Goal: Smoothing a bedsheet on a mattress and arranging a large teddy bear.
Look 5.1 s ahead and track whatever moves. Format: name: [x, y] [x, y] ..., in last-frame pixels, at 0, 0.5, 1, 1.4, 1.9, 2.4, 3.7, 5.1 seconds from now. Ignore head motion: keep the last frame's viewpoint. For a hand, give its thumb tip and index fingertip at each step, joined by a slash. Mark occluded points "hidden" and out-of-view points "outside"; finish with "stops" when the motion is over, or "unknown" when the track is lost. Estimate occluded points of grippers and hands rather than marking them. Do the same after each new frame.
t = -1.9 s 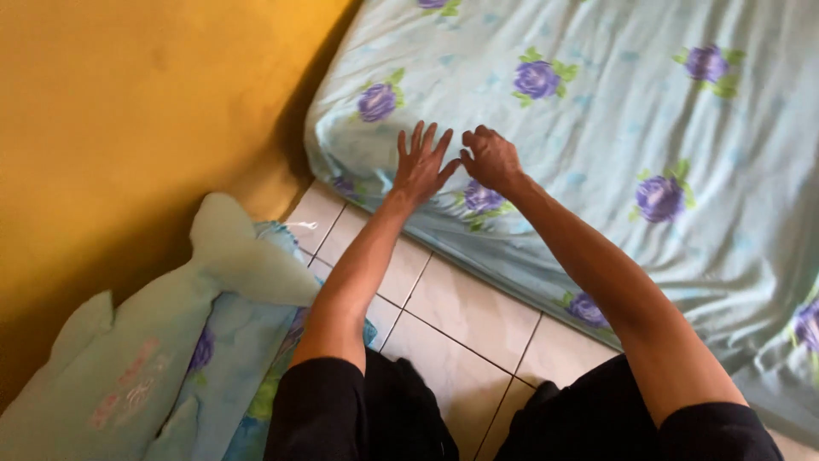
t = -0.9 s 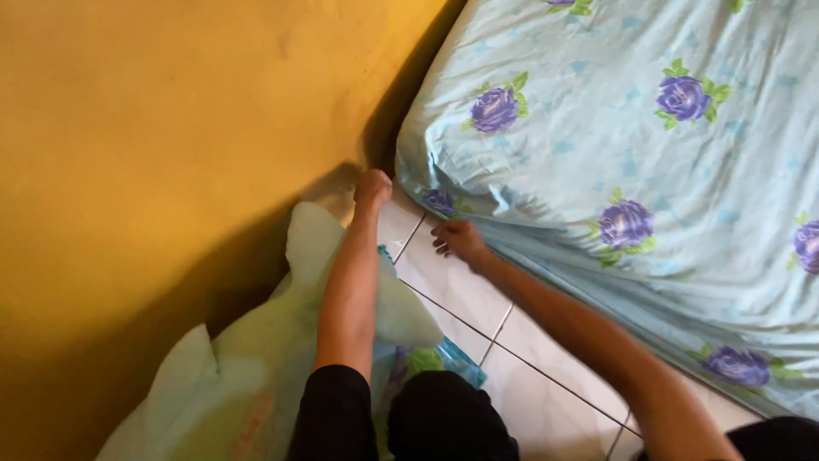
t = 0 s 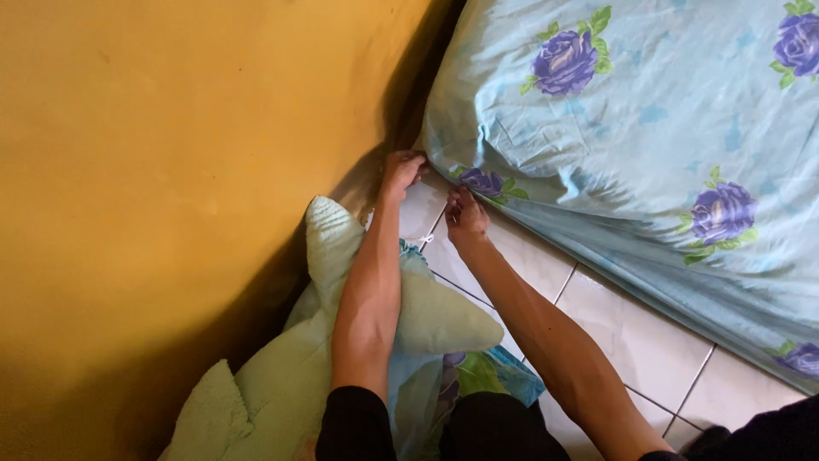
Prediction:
blue floral bedsheet: [640, 154] [626, 160] [736, 165] outside outside outside outside outside
left hand: [427, 157]/[426, 156] [416, 178]/[416, 182] [417, 168]/[416, 163] [616, 138]/[632, 123] outside outside outside outside
right hand: [461, 188]/[461, 189] [452, 208]/[451, 212] [499, 228]/[493, 229] [676, 200]/[690, 176] outside outside outside outside

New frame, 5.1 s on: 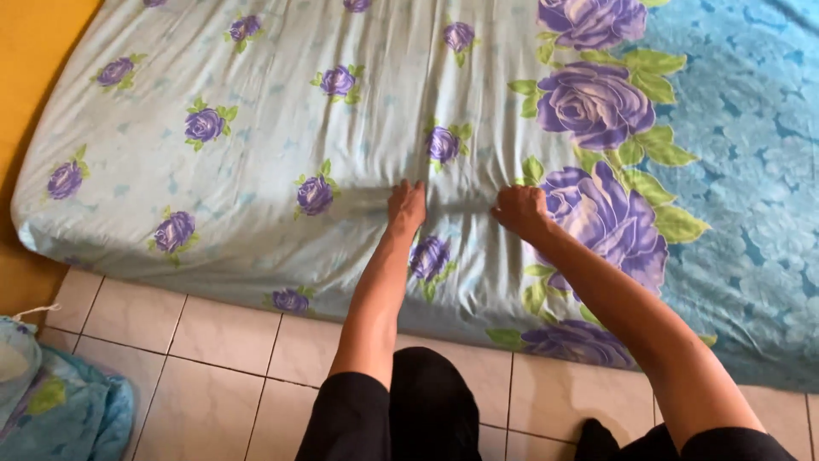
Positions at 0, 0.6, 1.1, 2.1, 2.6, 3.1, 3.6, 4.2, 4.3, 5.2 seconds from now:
blue floral bedsheet: [448, 154] [453, 168] [448, 165] [484, 146] [481, 134] [474, 128] [512, 118] [541, 102] [552, 97] [619, 128]
left hand: [423, 203]/[420, 190] [439, 252]/[434, 252] [496, 245]/[489, 241] [558, 237]/[561, 220] [599, 242]/[607, 213] [606, 241]/[617, 215] [667, 256]/[680, 220] [718, 247]/[736, 217] [726, 251]/[746, 219] [814, 289]/outside
right hand: [488, 203]/[508, 198] [508, 223]/[512, 221] [524, 256]/[535, 252] [604, 236]/[617, 242] [630, 225]/[636, 231] [671, 206]/[668, 213] [736, 232]/[756, 248] [810, 258]/[816, 266] outside outside

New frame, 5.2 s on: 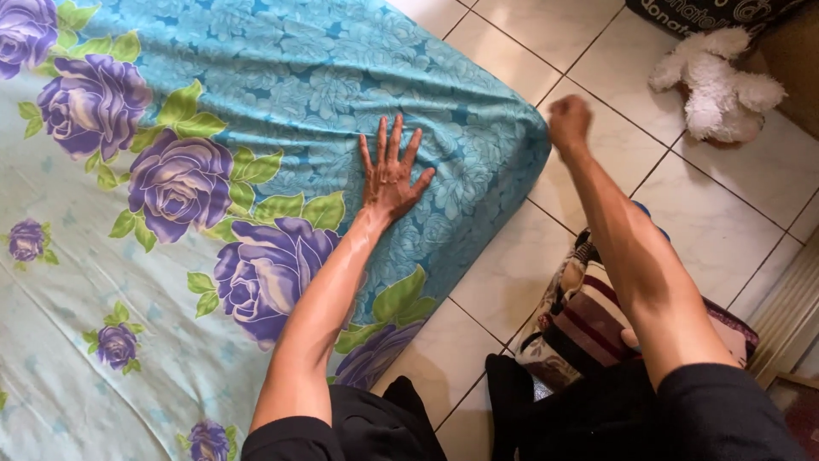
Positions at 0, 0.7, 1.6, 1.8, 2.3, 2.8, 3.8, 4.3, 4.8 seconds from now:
blue floral bedsheet: [218, 192] [208, 171] [172, 248] [179, 279] [179, 279] [153, 361] [151, 401] [164, 366] [165, 361]
left hand: [434, 169]/[421, 131] [448, 155]/[438, 116] [392, 175]/[374, 141] [344, 194]/[318, 162] [271, 265]/[236, 246] [227, 379]/[182, 378] [126, 454]/[110, 454] [206, 381]/[168, 374] [197, 383]/[160, 393]
right hand: [556, 104]/[552, 107] [496, 71]/[494, 75] [467, 92]/[472, 65] [346, 182]/[331, 156] [279, 250]/[255, 230] [212, 354]/[190, 325] outside [238, 367]/[208, 360] outside

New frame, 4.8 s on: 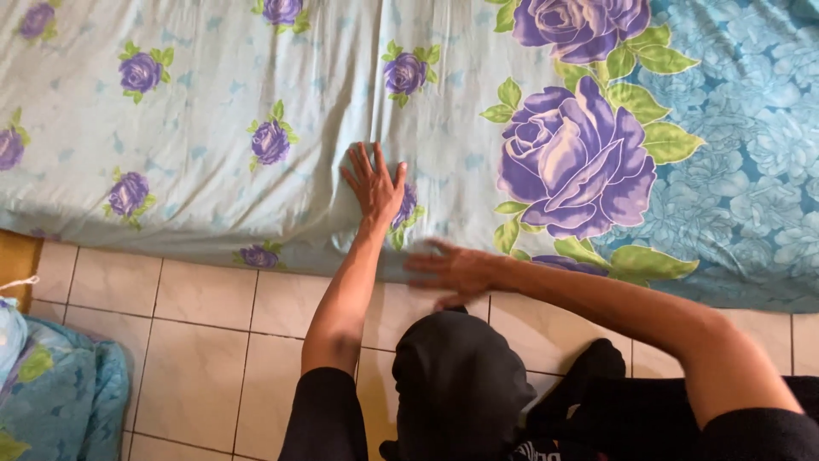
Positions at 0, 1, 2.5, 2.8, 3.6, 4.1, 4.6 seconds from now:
blue floral bedsheet: [409, 128] outside stops
left hand: [404, 166]/[377, 145] [491, 82]/[485, 39] unknown
right hand: [434, 312]/[404, 285] [609, 92]/[618, 63] unknown

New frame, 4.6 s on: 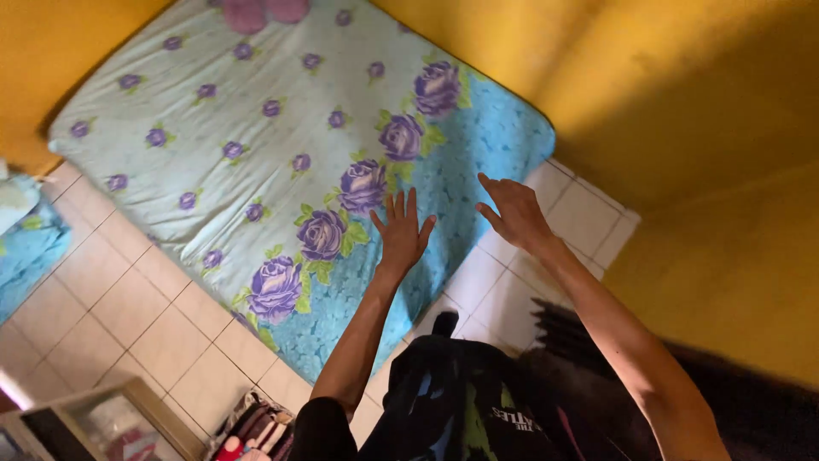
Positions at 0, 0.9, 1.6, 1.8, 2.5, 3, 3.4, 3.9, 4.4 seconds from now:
blue floral bedsheet: [294, 166] [294, 166] [421, 179] [435, 185] [430, 184] [443, 181] [451, 185] [452, 175] [455, 180]
left hand: [434, 215]/[413, 190] [465, 220]/[448, 218] [457, 246]/[451, 239] [458, 246]/[457, 242] [473, 238]/[474, 236] [489, 227]/[489, 229] [509, 180]/[510, 181] [511, 175]/[513, 176] [516, 160]/[512, 156]
right hand: [481, 205]/[479, 179] [471, 169]/[456, 163] [463, 220]/[458, 220] [472, 233]/[464, 225] [482, 213]/[482, 209] [503, 198]/[502, 194] [523, 164]/[521, 157] [525, 155]/[527, 154] [532, 134]/[537, 138]

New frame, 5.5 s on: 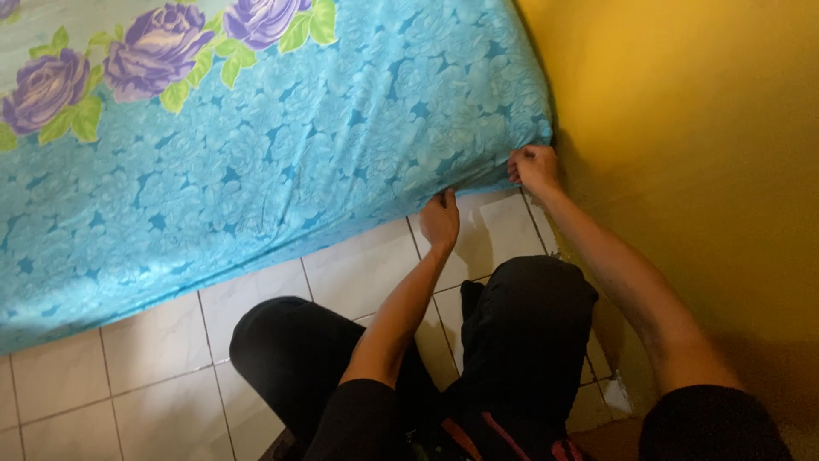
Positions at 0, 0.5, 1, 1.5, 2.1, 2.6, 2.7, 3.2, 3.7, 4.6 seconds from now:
blue floral bedsheet: [269, 134] [272, 142] [238, 106] [265, 94] [297, 103] [297, 103] [297, 103] [297, 103] [125, 81] [147, 94]
left hand: [452, 191]/[450, 203] [446, 201]/[456, 205] [382, 95]/[384, 79] [348, 138]/[330, 107] [193, 145]/[160, 152] [223, 145]/[203, 142] [229, 141]/[209, 138] [169, 176]/[142, 168] [106, 188]/[76, 174] [124, 167]/[101, 143]
right hand: [516, 155]/[507, 164] [487, 174]/[485, 183] [404, 87]/[418, 86] [359, 116]/[347, 91] [318, 134]/[318, 119] [256, 161]/[256, 149] [256, 153]/[252, 141] [174, 151]/[166, 130] [116, 189]/[92, 168] [138, 163]/[140, 146]

